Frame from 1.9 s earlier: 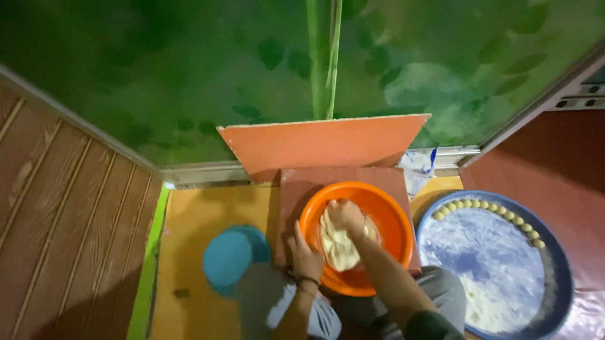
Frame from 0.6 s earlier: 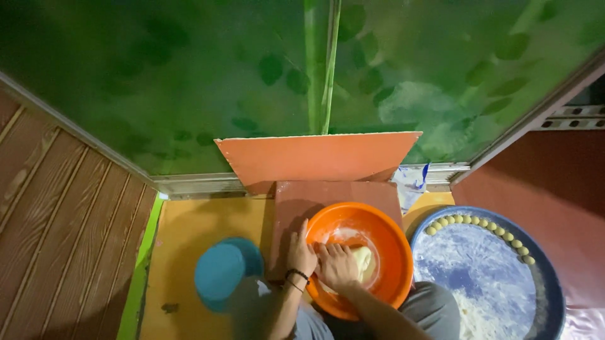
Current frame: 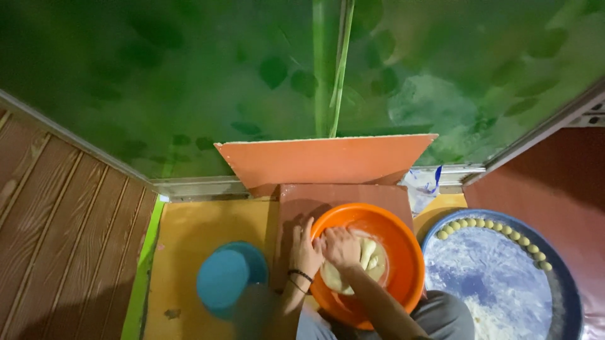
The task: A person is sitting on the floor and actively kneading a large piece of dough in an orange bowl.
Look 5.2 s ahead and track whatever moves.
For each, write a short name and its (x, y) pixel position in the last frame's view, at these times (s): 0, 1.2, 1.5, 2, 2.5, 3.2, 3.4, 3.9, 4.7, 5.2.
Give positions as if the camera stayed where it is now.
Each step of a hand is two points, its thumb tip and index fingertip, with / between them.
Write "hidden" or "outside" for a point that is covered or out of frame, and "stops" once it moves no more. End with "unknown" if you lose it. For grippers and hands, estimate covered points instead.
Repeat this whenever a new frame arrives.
large piece of dough: (354, 263) (353, 277) (361, 268) (360, 261) (350, 253) (352, 284) (356, 280) (354, 265) (339, 260) (346, 262)
orange plastic bowl: (365, 265) (359, 260) (364, 260) (366, 262) (360, 256) (356, 270) (358, 271) (361, 273) (352, 261) (353, 256)
left hand: (317, 242)/(311, 220) (310, 246)/(306, 223) (313, 246)/(308, 225) (317, 241)/(311, 222) (311, 245)/(302, 227) (313, 238)/(313, 215) (315, 238)/(315, 217) (317, 241)/(316, 219) (300, 247)/(292, 230) (304, 236)/(303, 217)
right hand: (322, 238)/(327, 236) (325, 273)/(335, 254) (317, 266)/(322, 245) (318, 243)/(322, 240) (326, 223)/(331, 222) (358, 314)/(358, 300) (323, 291)/(327, 274) (323, 276)/(323, 259) (333, 228)/(338, 220) (329, 264)/(334, 247)

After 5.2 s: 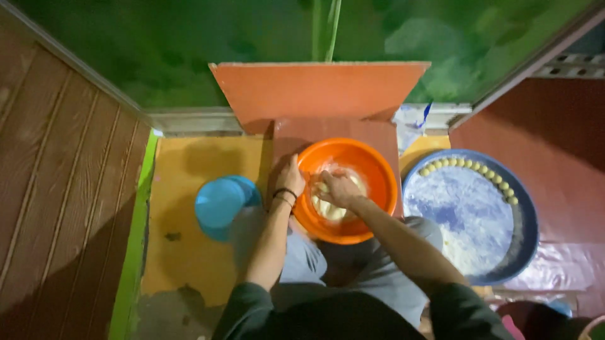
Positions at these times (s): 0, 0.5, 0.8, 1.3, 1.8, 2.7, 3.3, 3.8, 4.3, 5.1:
large piece of dough: (337, 196) (344, 197) (342, 194) (339, 188) (332, 195) (340, 202) (341, 196) (331, 194) (336, 211) (349, 215)
orange plastic bowl: (343, 191) (345, 192) (345, 194) (345, 194) (342, 193) (347, 199) (349, 198) (343, 193) (346, 208) (347, 212)
left hand: (298, 173)/(297, 157) (302, 172)/(297, 156) (302, 172)/(296, 157) (304, 172)/(297, 155) (297, 188)/(287, 172) (302, 177)/(299, 159) (306, 175)/(301, 157) (301, 186)/(290, 171) (308, 177)/(310, 160) (311, 177)/(314, 158)
right hand: (321, 198)/(325, 183) (313, 204)/(319, 192) (312, 199)/(320, 193) (310, 177)/(315, 174) (313, 170)/(326, 168) (313, 211)/(318, 190) (306, 190)/(317, 181) (309, 170)/(316, 172) (310, 197)/(316, 183) (316, 227)/(318, 216)

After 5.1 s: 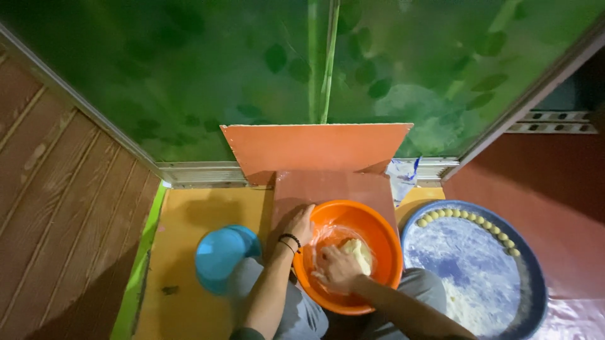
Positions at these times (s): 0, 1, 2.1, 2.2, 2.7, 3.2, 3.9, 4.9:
large piece of dough: (348, 260) (341, 244) (334, 255) (335, 256) (331, 268) (339, 250) (335, 241) (337, 265)
orange plastic bowl: (347, 257) (347, 238) (348, 245) (349, 246) (347, 249) (349, 246) (348, 240) (349, 250)
left hand: (311, 222)/(314, 204) (307, 227)/(294, 214) (304, 226)/(300, 209) (304, 226)/(300, 209) (304, 228)/(300, 211) (305, 227)/(302, 209) (307, 237)/(294, 219) (306, 229)/(301, 211)
right hand: (315, 273)/(318, 261) (320, 211)/(327, 215) (317, 247)/(328, 240) (316, 238)/(327, 238) (321, 268)/(330, 253) (315, 255)/(317, 235) (312, 224)/(323, 218) (324, 275)/(329, 262)

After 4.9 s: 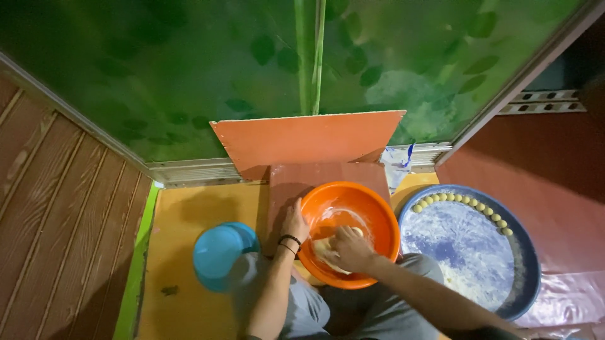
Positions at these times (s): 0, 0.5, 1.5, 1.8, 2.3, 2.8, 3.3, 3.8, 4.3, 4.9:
large piece of dough: (337, 248) (340, 236) (329, 232) (331, 233) (340, 243) (339, 234) (333, 216) (332, 236) (340, 255) (342, 240)
orange plastic bowl: (348, 234) (349, 235) (344, 235) (343, 232) (345, 234) (344, 238) (339, 221) (340, 235) (339, 242) (342, 242)
left hand: (304, 216)/(299, 198) (303, 218)/(300, 199) (298, 227)/(291, 207) (297, 217)/(298, 196) (303, 214)/(301, 194) (304, 214)/(303, 192) (298, 230)/(284, 212) (294, 219)/(290, 199) (300, 220)/(295, 197) (302, 217)/(298, 199)
right hand: (325, 259)/(329, 246) (311, 243)/(312, 230) (316, 206)/(329, 205) (316, 220)/(326, 209) (322, 255)/(328, 246) (312, 238)/(319, 225) (312, 197)/(321, 197) (313, 221)/(320, 210) (336, 271)/(336, 264) (322, 241)/(323, 235)

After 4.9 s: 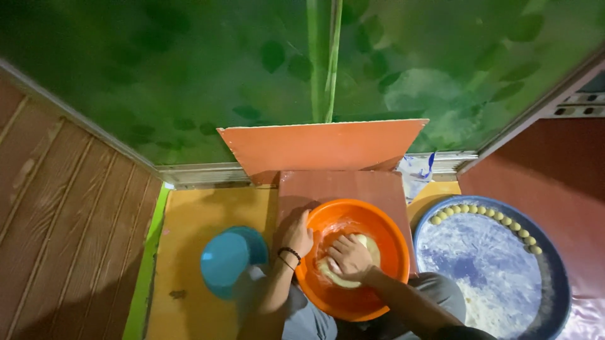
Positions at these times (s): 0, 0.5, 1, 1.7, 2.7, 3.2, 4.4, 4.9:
large piece of dough: (351, 260) (347, 242) (338, 255) (344, 271) (350, 252) (343, 263) (348, 265) (346, 248)
orange plastic bowl: (352, 259) (352, 242) (344, 252) (349, 254) (354, 251) (353, 257) (356, 258) (356, 246)
left hand: (310, 231)/(307, 211) (309, 246)/(292, 225) (302, 224)/(304, 201) (310, 222)/(314, 200) (312, 226)/(302, 207) (306, 238)/(300, 218) (313, 226)/(313, 205) (310, 228)/(301, 210)
right hand: (330, 260)/(331, 253) (333, 220)/(338, 220) (316, 228)/(331, 223) (335, 278)/(335, 267) (319, 230)/(327, 231) (330, 234)/(330, 221) (322, 264)/(321, 247) (322, 223)/(329, 223)

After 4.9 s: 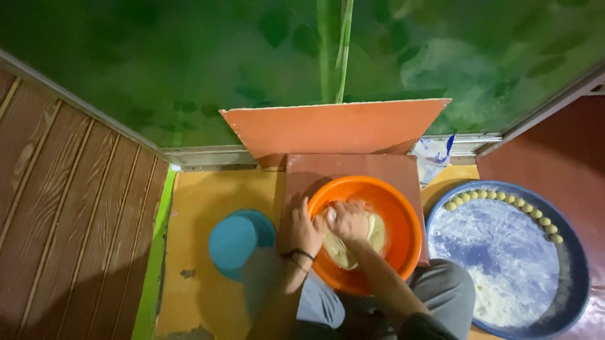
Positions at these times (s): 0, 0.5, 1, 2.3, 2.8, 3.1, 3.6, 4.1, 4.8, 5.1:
large piece of dough: (353, 236) (344, 235) (351, 264) (352, 232) (351, 250) (353, 257) (361, 244) (360, 244) (351, 253) (355, 265)
orange plastic bowl: (363, 235) (358, 242) (361, 245) (362, 234) (367, 243) (366, 247) (369, 244) (370, 246) (363, 245) (361, 248)
left hand: (317, 215)/(307, 196) (310, 216)/(311, 194) (317, 212)/(319, 191) (316, 248)/(302, 222) (319, 225)/(316, 200) (319, 223)/(318, 200) (321, 223)/(316, 204) (320, 216)/(316, 204) (317, 222)/(315, 196) (320, 227)/(317, 197)
right hand: (329, 209)/(336, 210) (328, 215)/(347, 204) (336, 282)/(340, 250) (325, 202)/(342, 198) (334, 242)/(347, 229) (344, 278)/(339, 256) (325, 244)/(326, 224) (328, 230)/(336, 216) (333, 247)/(343, 229) (353, 285)/(350, 270)

